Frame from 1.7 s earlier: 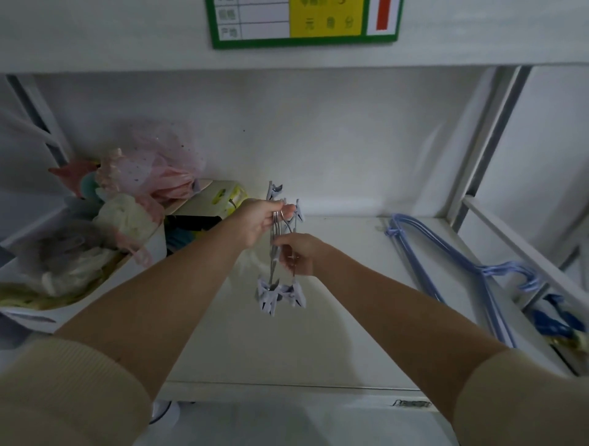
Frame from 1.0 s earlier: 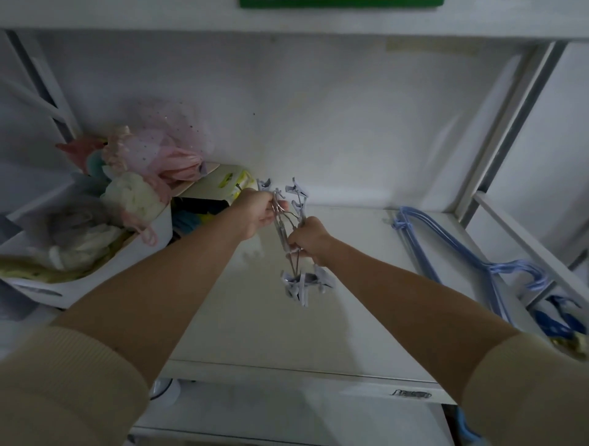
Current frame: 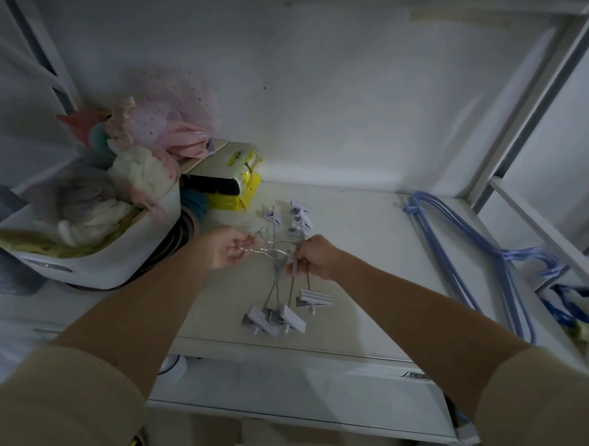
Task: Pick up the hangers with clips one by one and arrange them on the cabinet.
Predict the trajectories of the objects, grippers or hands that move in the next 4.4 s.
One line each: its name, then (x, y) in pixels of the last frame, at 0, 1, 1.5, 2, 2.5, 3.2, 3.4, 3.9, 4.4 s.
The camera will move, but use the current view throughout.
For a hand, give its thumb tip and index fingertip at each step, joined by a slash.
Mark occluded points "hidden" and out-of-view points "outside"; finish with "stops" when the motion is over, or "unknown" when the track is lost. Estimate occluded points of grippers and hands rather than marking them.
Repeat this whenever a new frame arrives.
metal hanger with white clips: (277, 262) (271, 260) (269, 257) (265, 258) (265, 259) (262, 263) stops
metal hanger with white clips: (281, 269) (279, 276) (273, 271) (255, 274) (292, 254) (290, 266) stops
metal hanger with white clips: (306, 260) (317, 251) (317, 251) (317, 251) (317, 251) (317, 251) (317, 251) (317, 251) (342, 249)
metal hanger with white clips: (306, 246) (334, 238) stops
left hand: (248, 240)/(253, 240) (241, 235)/(236, 243) (242, 230)/(246, 234) (243, 221)/(244, 229) (247, 229)/(255, 229) (247, 255)/(248, 259) (248, 252)/(249, 249) (247, 254)/(247, 252) (287, 232)/(287, 241)
right hand: (299, 262)/(294, 258) (282, 268)/(283, 275) (278, 266)/(278, 264) (263, 269)/(258, 271) (291, 247)/(290, 249) (295, 251)/(299, 256) (291, 253)/(297, 254) (295, 251)/(300, 257) (335, 248)/(336, 245)

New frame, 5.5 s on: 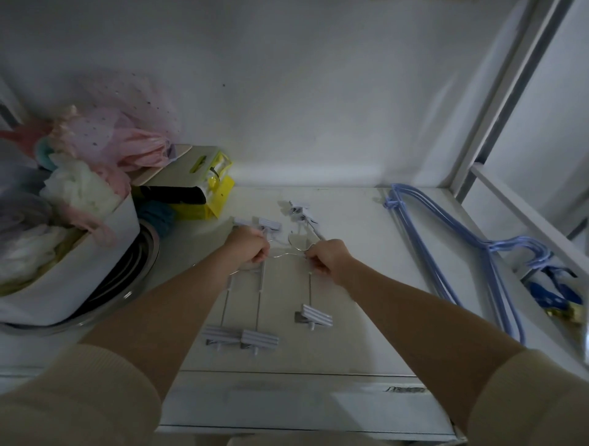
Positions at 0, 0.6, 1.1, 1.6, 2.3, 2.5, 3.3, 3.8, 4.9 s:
metal hanger with white clips: (308, 260) (300, 273) (300, 273) (300, 273) (295, 279) (294, 281) (292, 282) (295, 273) (292, 275)
metal hanger with white clips: (324, 244) (322, 247) (309, 244) (343, 256) stops
left hand: (262, 248)/(266, 252) (253, 258)/(256, 258) (254, 260)/(256, 265) (247, 256)/(253, 261) (246, 260)/(250, 265) (246, 266)/(247, 268) (260, 277)/(254, 261) (265, 274)/(259, 256) (248, 255)/(249, 256)
right hand: (304, 258)/(308, 255) (309, 256)/(309, 255) (311, 243)/(311, 252) (341, 255)/(345, 243) (290, 273)/(298, 272) (290, 273)/(298, 273) (295, 269)/(299, 271) (294, 263)/(297, 266) (292, 257)/(300, 261)

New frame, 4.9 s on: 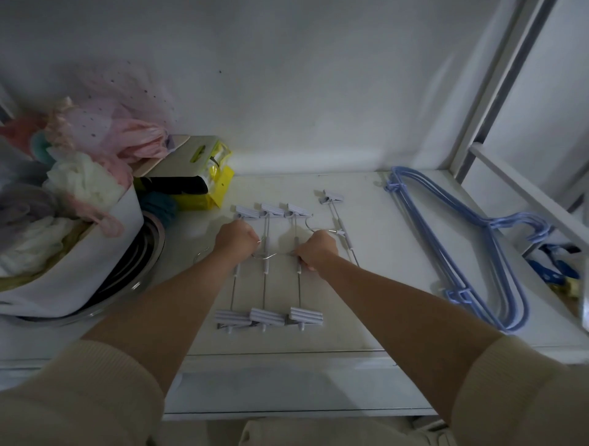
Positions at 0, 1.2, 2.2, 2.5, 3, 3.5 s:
metal hanger with white clips: (346, 239) (337, 249) (329, 260) stops
left hand: (253, 242)/(254, 243) (285, 231)/(293, 232) (280, 245)/(284, 245) (281, 244)/(285, 243) (286, 234)/(292, 237) (313, 211)/(316, 213)
right hand: (297, 243)/(305, 246) (332, 243)/(333, 243) (328, 245)/(333, 247) (325, 245)/(328, 246) (332, 240)/(330, 234) (359, 215)/(355, 207)

